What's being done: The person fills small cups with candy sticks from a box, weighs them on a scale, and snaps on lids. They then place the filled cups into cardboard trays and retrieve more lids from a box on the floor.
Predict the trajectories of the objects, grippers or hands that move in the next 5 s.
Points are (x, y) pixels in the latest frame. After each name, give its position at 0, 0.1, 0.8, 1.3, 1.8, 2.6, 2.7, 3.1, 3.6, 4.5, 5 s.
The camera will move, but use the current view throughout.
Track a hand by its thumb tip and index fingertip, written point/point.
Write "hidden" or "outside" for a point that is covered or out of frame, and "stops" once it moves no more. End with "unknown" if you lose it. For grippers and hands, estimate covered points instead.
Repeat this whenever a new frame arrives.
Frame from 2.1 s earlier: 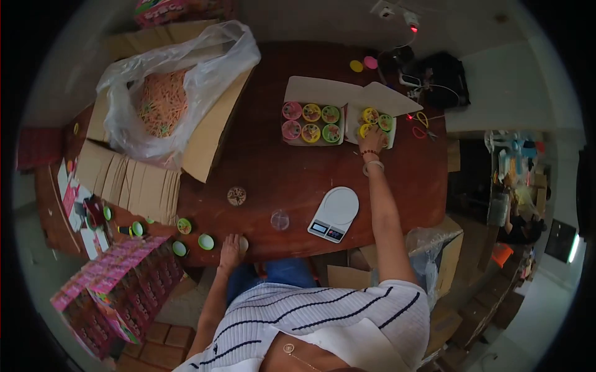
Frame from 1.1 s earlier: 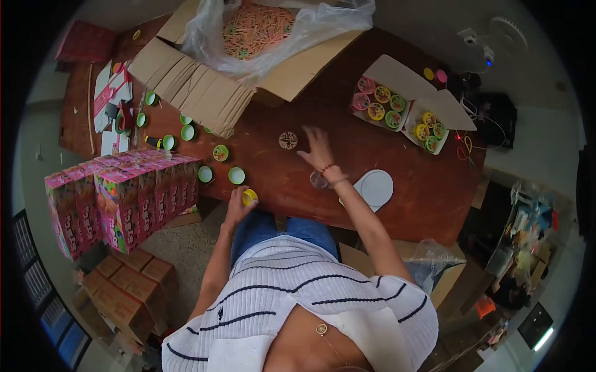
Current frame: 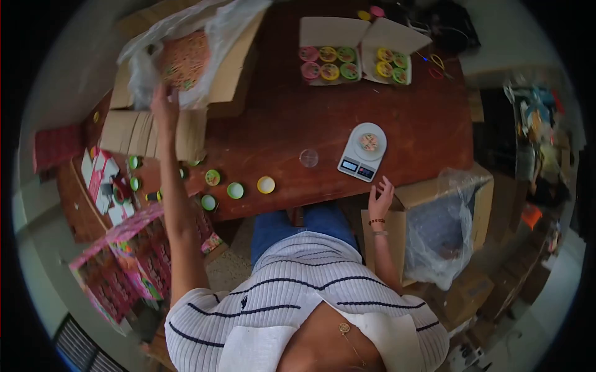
clear plastic cup of candy sticks: (369, 142) (369, 142) (368, 141) (370, 150) (365, 146) (301, 154) (305, 159) (315, 167) (319, 168) (372, 151) (371, 150)
yellow lid: (266, 185) (266, 185) (266, 185) (266, 185) (266, 185) (266, 185) (266, 185) (266, 185) (266, 185) (272, 188) (283, 196)
left hand: (173, 90)/(173, 80) (176, 79)/(177, 67) (185, 78)/(185, 58) (172, 71)/(173, 67) (176, 64)/(180, 67) (283, 150)/(286, 143) (292, 159)/(296, 149) (306, 169)/(311, 159) (317, 172)/(322, 163) (270, 197)/(272, 176) (285, 198)/(276, 187)
right hand: (375, 185)/(384, 175) (375, 191)/(384, 181) (363, 153)/(383, 142) (361, 148)/(379, 143) (355, 147)/(374, 140) (293, 163)/(313, 139) (296, 168)/(316, 144) (307, 178)/(329, 156) (312, 180)/(335, 159) (363, 156)/(386, 147) (381, 193)/(396, 190)

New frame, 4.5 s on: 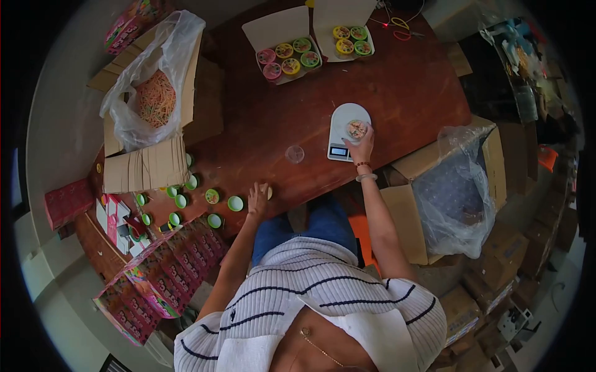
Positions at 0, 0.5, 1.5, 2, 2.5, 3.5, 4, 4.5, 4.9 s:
clear plastic cup of candy sticks: (356, 130) (355, 129) (329, 146) (319, 143) (297, 143) (202, 181) (175, 146) (183, 147) (208, 159)
yellow lid: (267, 193) (273, 196) (310, 145) (230, 177) hidden hidden (201, 175) stops
left hand: (269, 202)/(266, 182) (277, 198)/(267, 190) (322, 156)/(309, 126) (233, 178)/(226, 182) (183, 184)/(177, 191) (146, 214)/(145, 218) (154, 225)/(155, 234) (142, 194)/(138, 196) (122, 203)/(119, 205)
right hand: (346, 137)/(367, 122) (377, 170)/(393, 164) (325, 168)/(335, 135) (314, 168)/(318, 135) (282, 163)/(294, 129) (195, 200)/(189, 172) (165, 172)/(175, 149) (172, 169)/(182, 150) (190, 150)/(196, 144)

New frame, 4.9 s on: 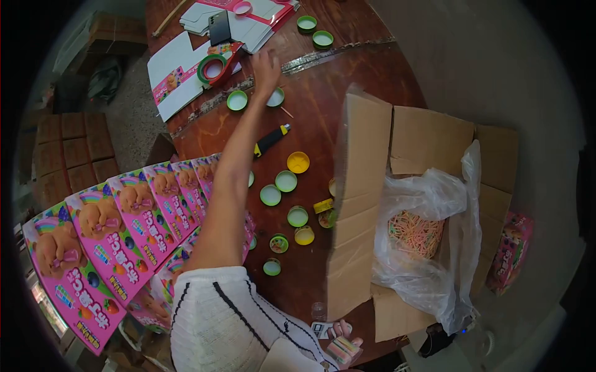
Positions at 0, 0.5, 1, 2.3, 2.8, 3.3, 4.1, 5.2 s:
clear plastic cup of candy sticks: (343, 351) hidden hidden outside outside outside (404, 323) (406, 323)
clear plastic cup: (319, 310) (319, 310) (319, 310) (319, 310) (319, 310) (319, 310) (319, 310) (363, 363)
pink lid: (242, 7) (242, 9) (273, 18) outside outside outside (407, 325) (408, 323)
left hand: (276, 58)/(272, 49) (251, 23)/(242, 15) (278, 17)/(260, 12) outside outside outside (315, 344)/(320, 338) (392, 183)/(415, 173)
right hand: (355, 345)/(356, 331) (380, 296)/(384, 284) (380, 317)/(388, 307) outside outside outside/(320, 371) (399, 319)/(410, 322) (358, 370)/(378, 371)

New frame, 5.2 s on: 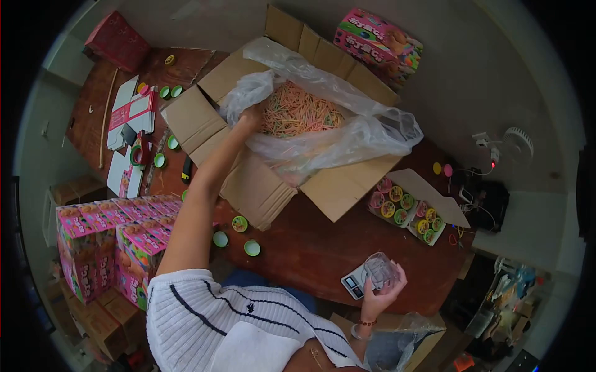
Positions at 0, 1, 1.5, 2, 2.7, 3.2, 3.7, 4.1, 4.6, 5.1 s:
clear plastic cup: (380, 270) (318, 124) (307, 117) (308, 121) (321, 117) (313, 140) (304, 117) (307, 117) (313, 119) (326, 123)
handful of candy sticks: hidden (293, 100) (292, 88) (305, 110) hidden hidden hidden hidden hidden hidden
handful of candy sticks: hidden hidden hidden hidden hidden (272, 117) (292, 87) (302, 107) (312, 112) (324, 119)
left hand: (262, 116)/(268, 97) (296, 110)/(298, 102) (304, 95)/(303, 90) (301, 100)/(307, 96) (288, 136)/(300, 108) (275, 104)/(282, 106) (302, 91)/(304, 86) (294, 91)/(305, 91) (299, 115)/(306, 107) (281, 114)/(293, 103)
right hand: (366, 276)/(397, 263) (306, 129)/(319, 111) (292, 120)/(312, 103) (293, 118)/(304, 105) (313, 119)/(323, 107) (307, 133)/(314, 124) (289, 121)/(307, 105) (290, 122)/(307, 103) (297, 122)/(314, 107) (311, 125)/(329, 112)

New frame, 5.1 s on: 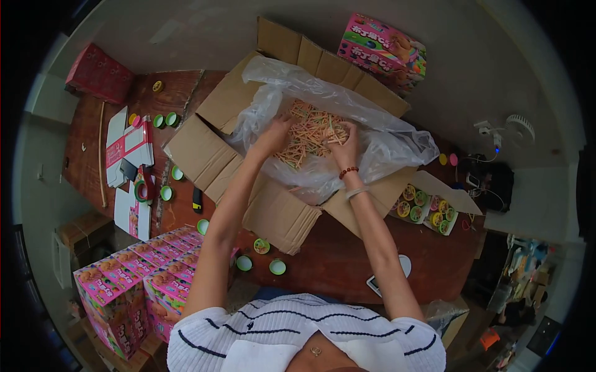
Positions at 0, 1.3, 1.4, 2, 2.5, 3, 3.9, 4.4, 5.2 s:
clear plastic cup: (336, 136) (320, 137) (320, 134) (317, 135) (324, 136) (332, 143) (391, 276) (403, 279) (403, 278)
left hand: (291, 134)/(302, 121) (319, 124)/(323, 120) (313, 124)/(317, 117) (311, 135)/(310, 124) (324, 142)/(327, 128) (313, 137)/(316, 124) (377, 296)/(384, 289) (331, 307)/(335, 300) (362, 305)/(366, 300)
right hand: (323, 142)/(340, 125) (303, 143)/(320, 124) (305, 143)/(320, 126) (305, 143)/(325, 128) (314, 141)/(342, 117) (317, 152)/(357, 127) (386, 284)/(413, 271) (396, 288)/(417, 287) (398, 299)/(409, 298)

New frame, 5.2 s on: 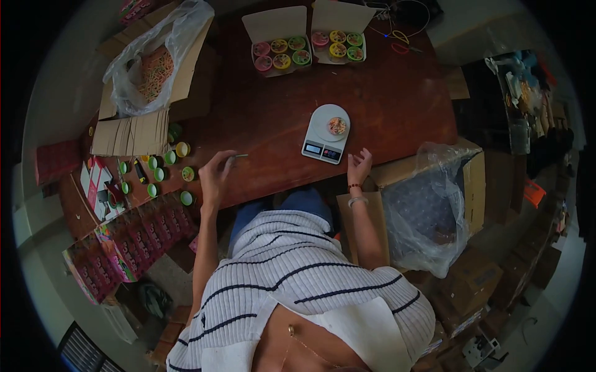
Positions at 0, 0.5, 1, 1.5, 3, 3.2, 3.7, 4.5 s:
clear plastic cup: (336, 126) (334, 127) (182, 91) (145, 73) (147, 68) (153, 67) (154, 66) (145, 68)
left hand: (230, 158)/(233, 152) (145, 110)/(144, 106) (159, 96)/(161, 87) (135, 83)/(136, 82) (126, 74)/(124, 63) (131, 73)/(131, 63) (135, 75)/(134, 67) (135, 77)/(131, 66)
right hand: (348, 155)/(363, 148) (323, 129)/(338, 120) (165, 104)/(178, 71) (136, 86)/(138, 69) (140, 76)/(138, 60) (143, 79)/(142, 64) (146, 72)/(143, 62) (136, 74)/(137, 64)

